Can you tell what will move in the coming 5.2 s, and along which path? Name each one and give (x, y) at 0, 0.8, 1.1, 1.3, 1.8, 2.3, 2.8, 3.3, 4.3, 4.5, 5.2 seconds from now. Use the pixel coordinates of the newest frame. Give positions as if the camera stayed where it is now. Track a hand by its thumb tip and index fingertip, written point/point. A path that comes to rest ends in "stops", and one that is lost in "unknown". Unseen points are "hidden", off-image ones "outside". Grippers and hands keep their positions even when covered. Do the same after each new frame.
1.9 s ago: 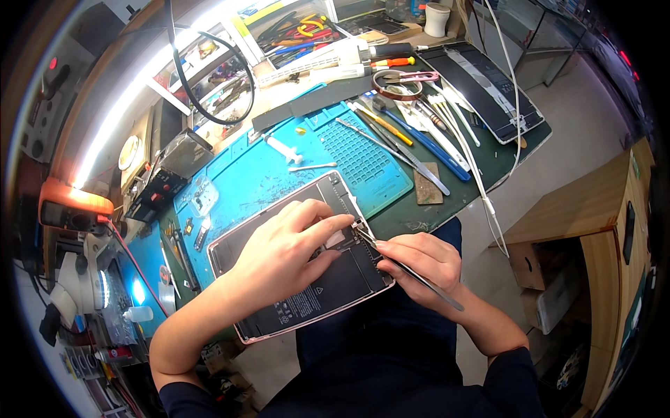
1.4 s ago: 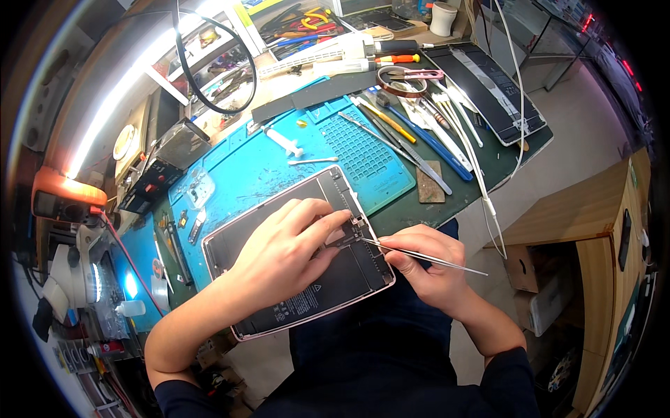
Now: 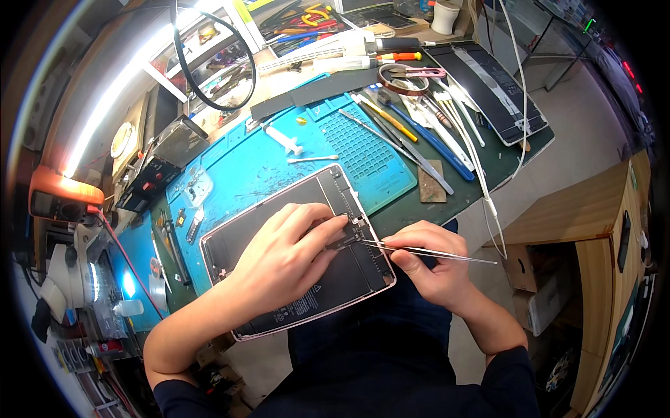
opened tablet with exposed battery and logic board: (297, 253) (297, 253) (297, 253) (297, 253) (297, 253) (297, 253) (301, 259) (296, 253) (280, 257) stops
metal tweezers: (427, 252) (423, 252) (422, 252) (423, 252) (421, 251) (384, 270) (351, 269) (350, 258) (359, 196) (329, 217) (296, 212)
left hand: (325, 255)/(346, 220) (323, 257)/(339, 220) (325, 257)/(339, 222) (321, 259)/(337, 225) (315, 260)/(332, 229) (283, 338)/(262, 304) (295, 329)/(266, 289) (297, 334)/(267, 288) (271, 300)/(259, 270) (273, 295)/(258, 269) (270, 292)/(256, 271)
right hand: (387, 257)/(386, 239) (384, 254)/(386, 230) (383, 254)/(387, 230) (382, 254)/(387, 230) (383, 255)/(387, 230) (355, 285)/(344, 261) (338, 320)/(323, 264) (341, 314)/(322, 256) (378, 204)/(346, 180) (337, 227)/(325, 201) (310, 228)/(274, 220)

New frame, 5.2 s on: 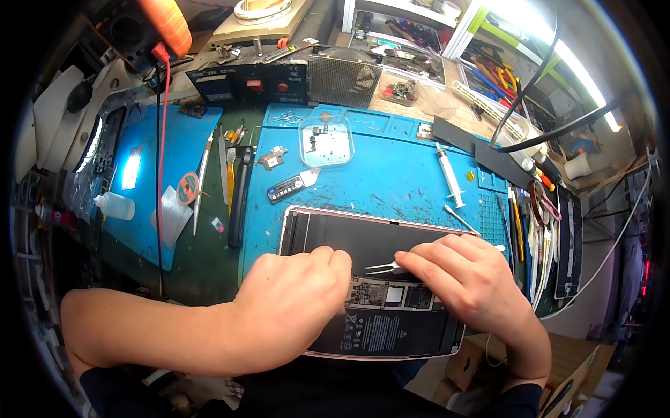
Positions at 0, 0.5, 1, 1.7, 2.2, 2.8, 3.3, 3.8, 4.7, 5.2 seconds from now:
metal tweezers: (429, 261) (417, 264) (413, 266) (415, 266) (420, 269) (406, 327) (403, 326) (405, 322) (483, 320) (463, 327)
left hand: (331, 309)/(331, 280) (332, 308)/(331, 279) (336, 308)/(333, 278) (334, 307)/(334, 281) (322, 323)/(328, 304) (301, 361)/(305, 296) (293, 357)/(292, 295) (296, 358)/(304, 293) (325, 352)/(349, 308) (314, 342)/(353, 311)
right hand: (426, 282)/(405, 255) (415, 283)/(393, 263) (415, 282)/(393, 259) (415, 281)/(396, 256) (418, 294)/(403, 261) (390, 331)/(383, 287) (388, 333)/(384, 287) (397, 322)/(388, 284) (480, 300)/(477, 278) (463, 310)/(459, 279)

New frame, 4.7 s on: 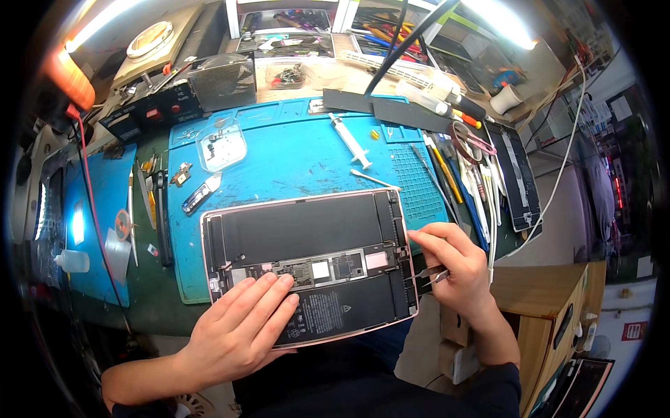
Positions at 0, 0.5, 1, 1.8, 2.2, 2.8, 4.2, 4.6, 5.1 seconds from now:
metal tweezers: (438, 274) (418, 286) (416, 287) (413, 291) (413, 292) (411, 295) (422, 310) (422, 310) (421, 318)
left hand: (288, 347)/(290, 297) (274, 339)/(295, 299) (274, 336)/(301, 298) (282, 332)/(312, 286) (293, 332)/(325, 281) (309, 317)/(338, 278) (329, 344)/(352, 281) (328, 344)/(349, 280) (304, 340)/(313, 304)
right hand: (429, 255)/(413, 233) (415, 269)/(395, 240) (412, 270)/(393, 242) (410, 267)/(392, 244) (410, 269)/(393, 242) (407, 269)/(394, 245) (409, 285)/(395, 269) (411, 286)/(396, 269) (402, 286)/(391, 264)

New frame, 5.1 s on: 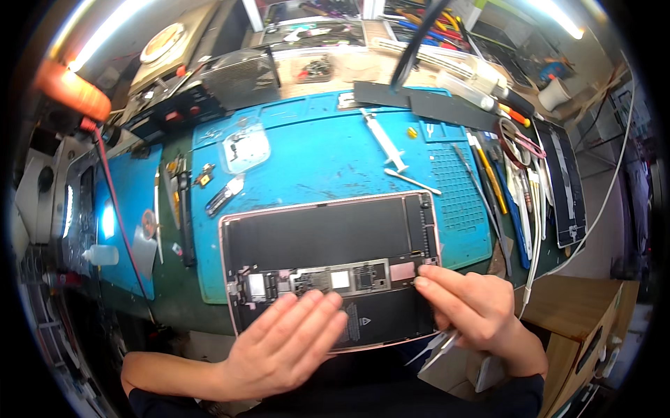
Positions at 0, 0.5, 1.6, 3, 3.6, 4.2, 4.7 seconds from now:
opened tablet with exposed battery and logic board: (331, 275) (331, 275) (331, 275) (394, 304) (340, 264) (338, 257) (338, 251)
metal tweezers: (446, 340) (390, 335) (472, 199) hidden hidden hidden hidden
left hand: (323, 347)/(336, 313) (310, 345)/(296, 298) (284, 336)/(259, 288) (346, 387)/(367, 358) (354, 328)/(384, 325) (361, 346)/(367, 282) (354, 346)/(362, 277)
right hand: (432, 302)/(422, 279) (365, 319)/(361, 281) (470, 214)/(475, 189) (474, 305)/(458, 269) (408, 217)/(397, 195) (441, 286)/(437, 283) (441, 290)/(433, 284)

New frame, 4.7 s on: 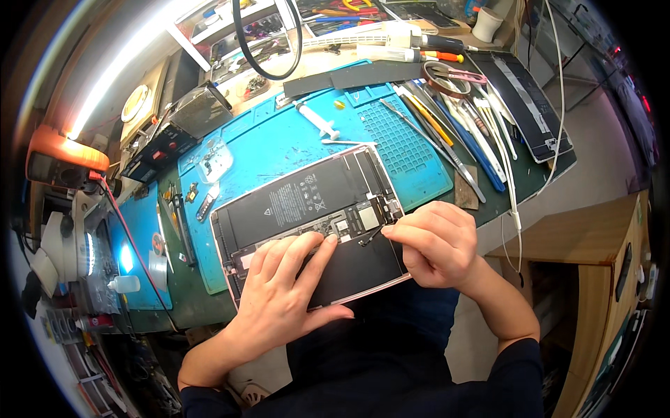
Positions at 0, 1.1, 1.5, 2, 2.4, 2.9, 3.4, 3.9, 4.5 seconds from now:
thin metal tool with yellow band: hidden hidden hidden hidden hidden hidden hidden (110, 368) (450, 269)
left hand: (347, 313)/(329, 241) (339, 303)/(329, 246) (333, 303)/(328, 252) (328, 308)/(324, 275) outside (174, 306)/(173, 302) (132, 295)/(131, 297) (119, 387)/(112, 382) (284, 317)/(239, 281)
right hand: (410, 236)/(391, 228) (406, 232)/(389, 218) (458, 186)/(452, 171) (460, 151)/(471, 150) (513, 146)/(515, 139) (517, 144)/(511, 131) (503, 141)/(494, 123) (422, 260)/(414, 235) (425, 227)/(413, 211)

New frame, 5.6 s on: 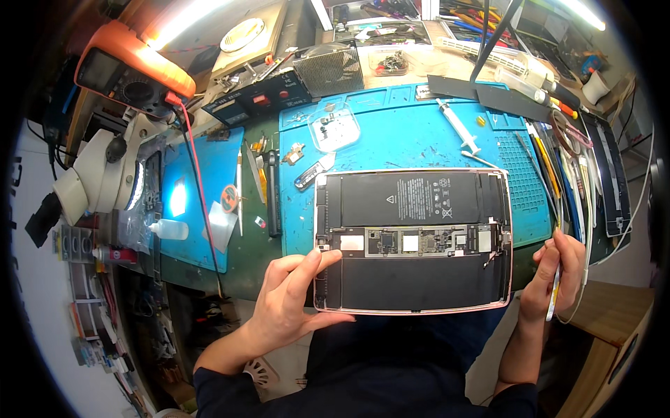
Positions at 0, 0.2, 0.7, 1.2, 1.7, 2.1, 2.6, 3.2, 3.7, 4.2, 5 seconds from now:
left hand: (347, 317)/(321, 246) (346, 315)/(323, 242) (347, 315)/(319, 250) (344, 315)/(315, 243) (341, 315)/(312, 239) (341, 314)/(312, 238) (345, 314)/(324, 255) (345, 310)/(316, 255) (346, 313)/(316, 253) (348, 315)/(304, 237) (351, 314)/(326, 240)

